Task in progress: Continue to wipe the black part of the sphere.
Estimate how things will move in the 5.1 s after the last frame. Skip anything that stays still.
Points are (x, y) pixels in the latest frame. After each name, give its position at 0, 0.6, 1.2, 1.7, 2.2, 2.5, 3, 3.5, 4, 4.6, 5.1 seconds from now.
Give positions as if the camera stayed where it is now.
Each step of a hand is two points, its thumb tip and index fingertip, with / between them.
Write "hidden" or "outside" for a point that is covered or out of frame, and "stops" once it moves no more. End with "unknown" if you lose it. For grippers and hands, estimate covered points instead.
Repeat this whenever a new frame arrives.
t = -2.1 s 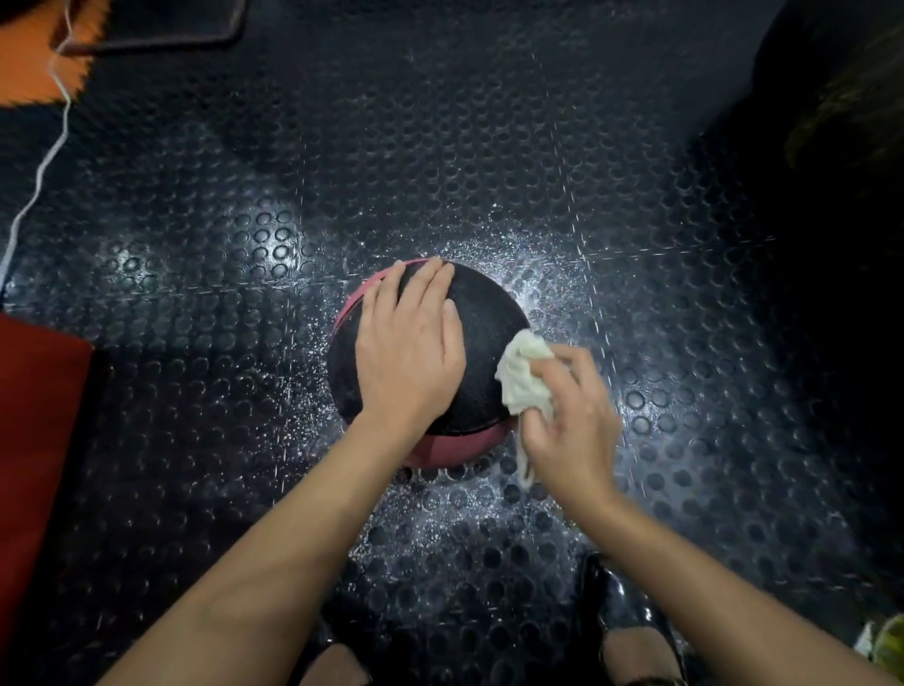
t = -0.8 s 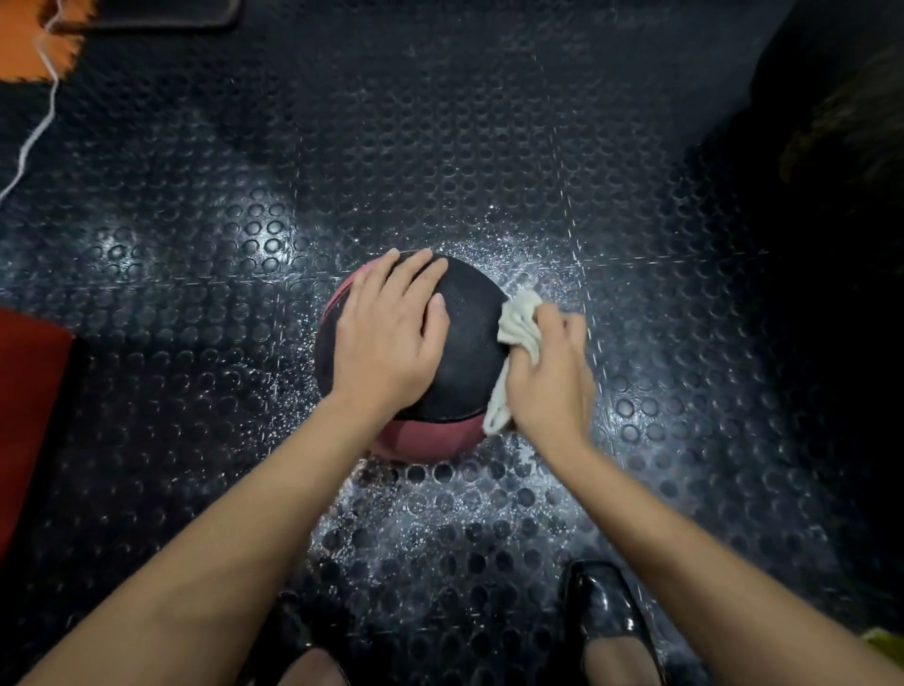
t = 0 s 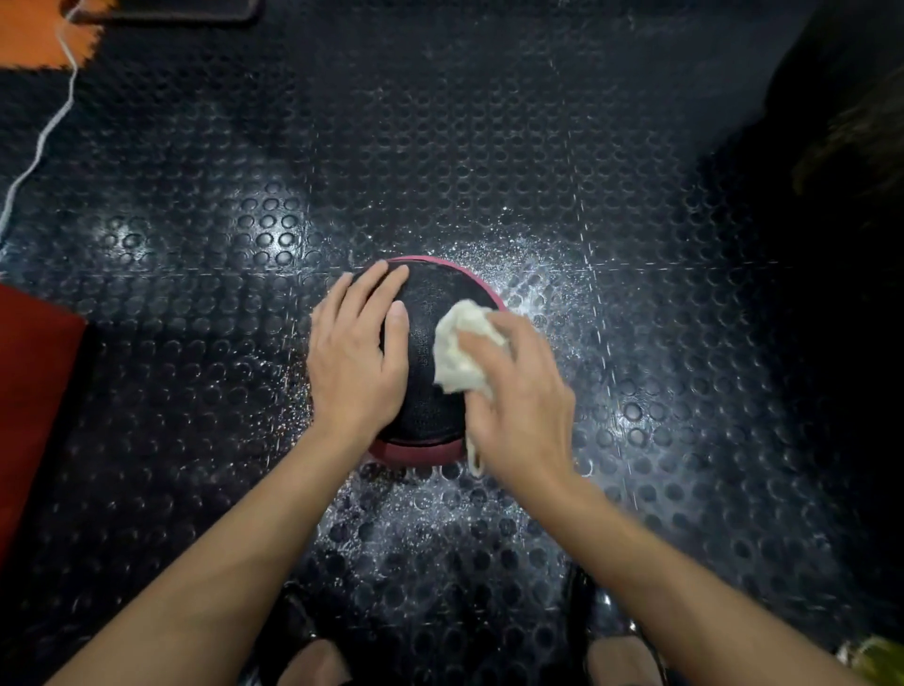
black and pink medicine ball: (415, 361) (431, 366) (438, 356) (435, 359) (441, 352) (443, 351) (449, 341) (458, 333) (460, 332) (454, 331) (453, 329)
white cleaning cloth: (463, 352) (502, 297) (504, 275) (458, 305) (492, 259) (479, 274) (490, 256) (495, 252) (512, 252) (510, 276) (508, 275)
left hand: (392, 300)/(396, 265) (432, 314)/(434, 278) (482, 382)/(434, 259) (488, 388)/(436, 261) (488, 400)/(438, 247) (501, 394)/(431, 249) (488, 388)/(436, 237) (509, 365)/(445, 228) (505, 383)/(448, 232) (496, 382)/(435, 238) (496, 369)/(421, 235)
right hand: (485, 377)/(454, 338) (517, 301)/(495, 278) (516, 269)/(499, 259) (478, 323)/(455, 298) (503, 248)/(481, 231) (495, 273)/(472, 249) (504, 258)/(479, 229) (513, 255)/(490, 226) (528, 254)/(505, 230) (531, 291)/(505, 264) (527, 297)/(500, 265)

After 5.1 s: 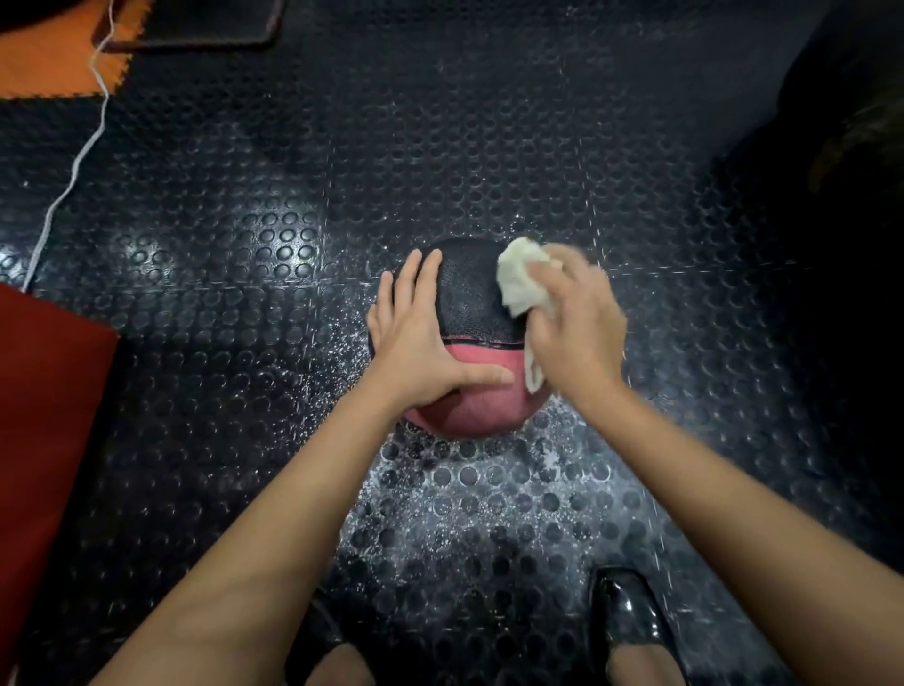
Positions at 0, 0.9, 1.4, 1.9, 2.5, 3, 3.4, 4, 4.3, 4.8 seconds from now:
black and pink medicine ball: (470, 337) (469, 335) (459, 335) (466, 331) (479, 327) (485, 344) (490, 344) (506, 355) (509, 342) (510, 345)
white cleaning cloth: (523, 283) (522, 335) (559, 327) (559, 290) (529, 240) (559, 329) (531, 356) (519, 300) (549, 359) (532, 328)
left hand: (513, 375)/(438, 246) (509, 365)/(430, 243) (506, 375)/(422, 246) (519, 364)/(431, 241) (512, 352)/(488, 230) (518, 399)/(454, 254) (526, 395)/(464, 252) (545, 427)/(491, 262) (548, 404)/(494, 249) (555, 407)/(491, 250)
right hand: (542, 305)/(515, 273) (535, 362)/(514, 322) (571, 338)/(554, 309) (568, 295)/(548, 277) (541, 236)/(522, 233) (571, 355)/(560, 315) (556, 384)/(525, 356) (540, 294)/(510, 272) (575, 357)/(541, 340) (563, 315)/(532, 293)

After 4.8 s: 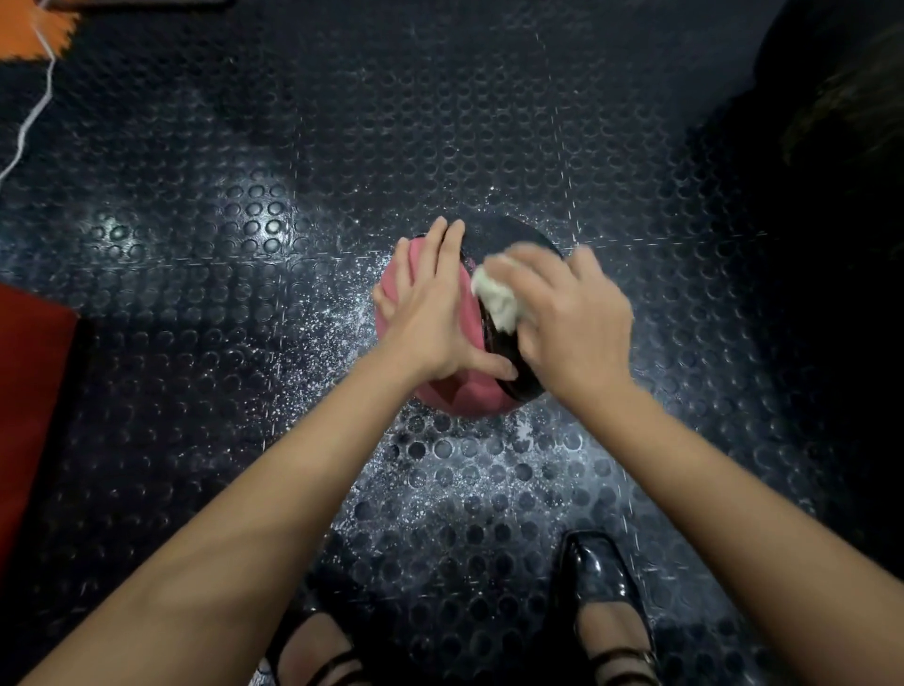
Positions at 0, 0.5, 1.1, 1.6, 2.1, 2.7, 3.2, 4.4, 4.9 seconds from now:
black and pink medicine ball: (476, 315) (478, 320) (471, 322) (452, 326) (443, 328) (450, 333) (450, 333) (422, 328) (422, 331)
white cleaning cloth: (496, 297) (496, 279) (510, 219) (492, 320) (498, 323) (520, 272) (496, 249) (457, 370) (514, 292)
left hand: (521, 376)/(456, 219) (525, 390)/(460, 231) (499, 392)/(442, 234) (495, 383)/(432, 229) (474, 390)/(419, 234) (483, 402)/(439, 240) (478, 402)/(435, 240) (437, 408)/(407, 238) (459, 404)/(409, 241)
right hand: (526, 283)/(496, 262) (527, 269)/(492, 245) (528, 215)/(507, 212) (518, 337)/(479, 287) (524, 342)/(485, 284) (530, 267)/(509, 255) (510, 246)/(494, 246) (488, 372)/(448, 337) (529, 295)/(510, 265)

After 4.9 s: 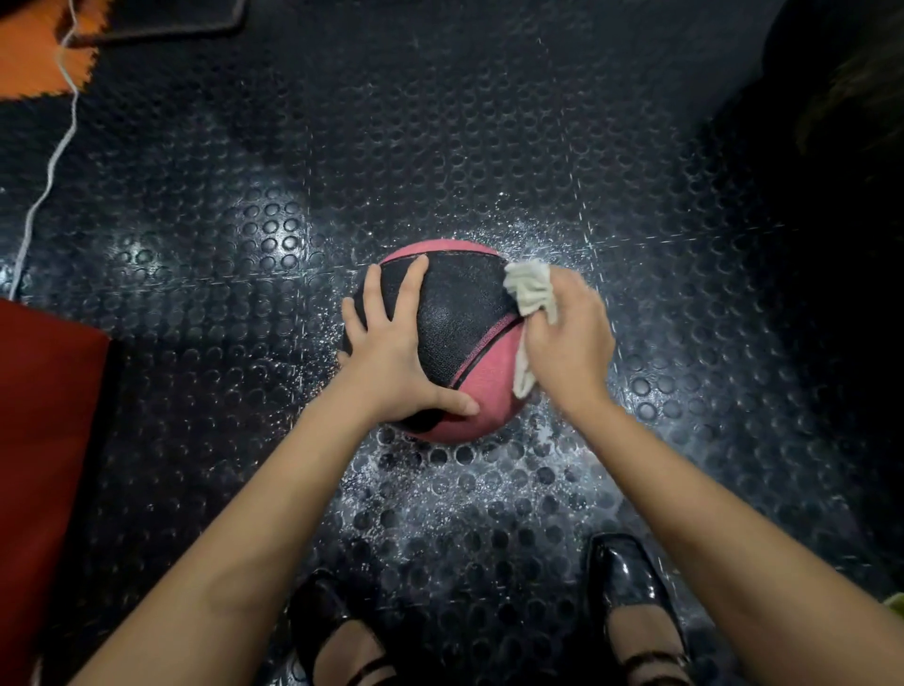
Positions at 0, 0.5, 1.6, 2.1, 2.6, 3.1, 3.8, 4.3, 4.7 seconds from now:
black and pink medicine ball: (441, 341) (442, 342) (464, 339) (465, 344) (463, 347) (451, 344) (435, 343) (427, 343) (422, 343)
white cleaning cloth: (530, 298) (495, 328) (521, 271) (540, 273) (550, 272) (502, 289) (507, 326) (554, 318) (597, 297)
left hand: (480, 412)/(425, 254) (490, 406)/(428, 252) (525, 406)/(461, 251) (522, 418)/(443, 260) (521, 422)/(446, 264) (499, 415)/(412, 263) (492, 404)/(387, 265) (483, 385)/(355, 282) (456, 255)/(458, 232)
right hand: (545, 301)/(524, 273) (521, 350)/(483, 306) (536, 268)/(515, 258) (557, 276)/(543, 275) (557, 269)/(543, 261) (521, 285)/(496, 268) (517, 332)/(493, 298) (553, 279)/(543, 272) (618, 278)/(592, 279)

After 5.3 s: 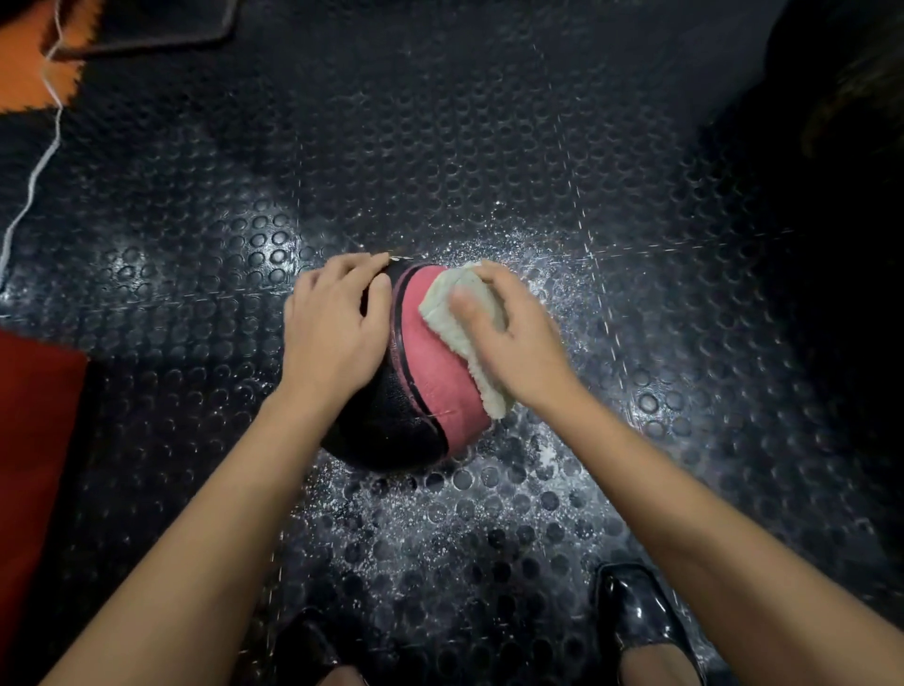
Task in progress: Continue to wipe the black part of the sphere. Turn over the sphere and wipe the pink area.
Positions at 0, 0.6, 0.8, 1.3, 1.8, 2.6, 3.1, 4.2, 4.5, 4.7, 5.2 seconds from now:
black and pink medicine ball: (403, 365) (407, 371) (403, 372) (399, 377) (398, 373) (407, 375) (401, 375) (408, 372) (424, 341) (410, 357) (420, 364)
white cleaning cloth: (463, 322) (470, 299) (461, 305) (433, 314) (428, 321) (431, 290) (414, 294) (518, 365) (522, 282) (502, 316) (572, 303)
left hand: (382, 271)/(390, 251) (379, 273)/(387, 254) (364, 278)/(377, 255) (375, 289)/(384, 264) (360, 299)/(362, 262) (381, 307)/(375, 269) (366, 306)/(364, 269) (306, 290)/(335, 317) (309, 328)/(360, 336) (332, 312)/(315, 288) (422, 437)/(373, 275)
right hand: (444, 289)/(452, 275) (442, 245)/(458, 250) (407, 273)/(423, 259) (426, 319)/(416, 290) (432, 334)/(427, 316) (417, 263)/(409, 257) (415, 307)/(407, 293) (520, 314)/(473, 345) (511, 262)/(500, 268) (484, 294)/(489, 289) (562, 268)/(575, 254)

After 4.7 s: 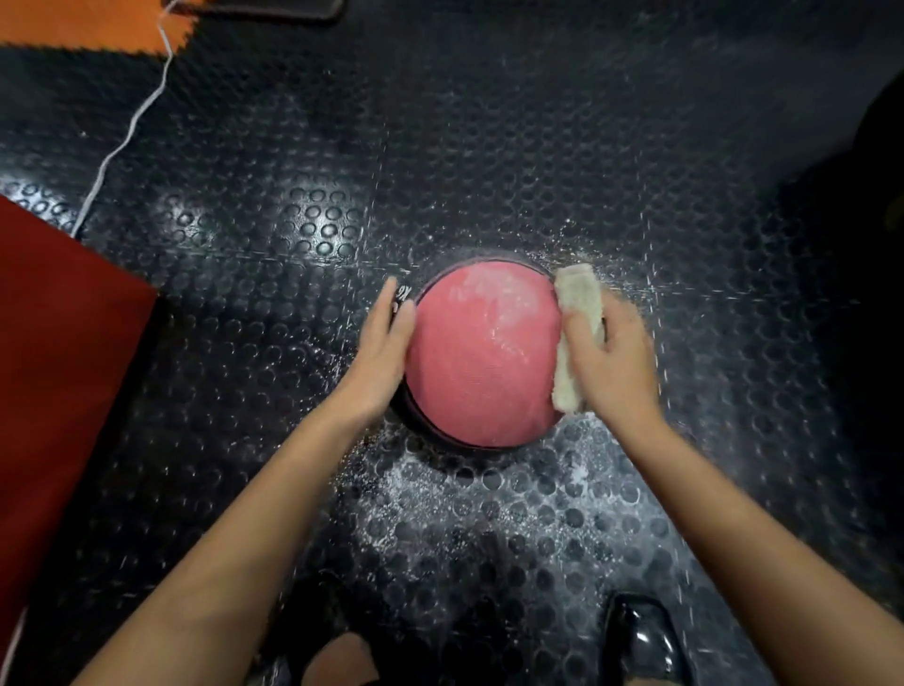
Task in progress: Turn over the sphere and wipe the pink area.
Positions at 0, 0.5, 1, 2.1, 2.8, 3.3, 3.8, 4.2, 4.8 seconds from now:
black and pink medicine ball: (482, 349) (498, 357) (503, 344) (518, 345) (534, 335) (539, 335) (541, 337) (537, 338) (547, 340)
white cleaning cloth: (578, 328) (652, 329) (583, 301) (578, 252) (554, 314) (574, 322) (570, 326) (565, 329) (586, 234)
left hand: (425, 292)/(402, 267) (491, 426)/(465, 265) (479, 430)/(464, 257) (548, 431)/(503, 258) (573, 405)/(520, 236) (590, 405)/(526, 239) (593, 410)/(526, 245) (584, 417)/(512, 255) (579, 422)/(537, 252)
right hand: (568, 303)/(567, 300) (651, 293)/(664, 282) (571, 248)/(588, 258) (586, 264)/(573, 247) (564, 314)/(552, 285) (599, 314)/(574, 299) (576, 321)/(564, 292) (585, 325)/(562, 304) (595, 241)/(577, 242)

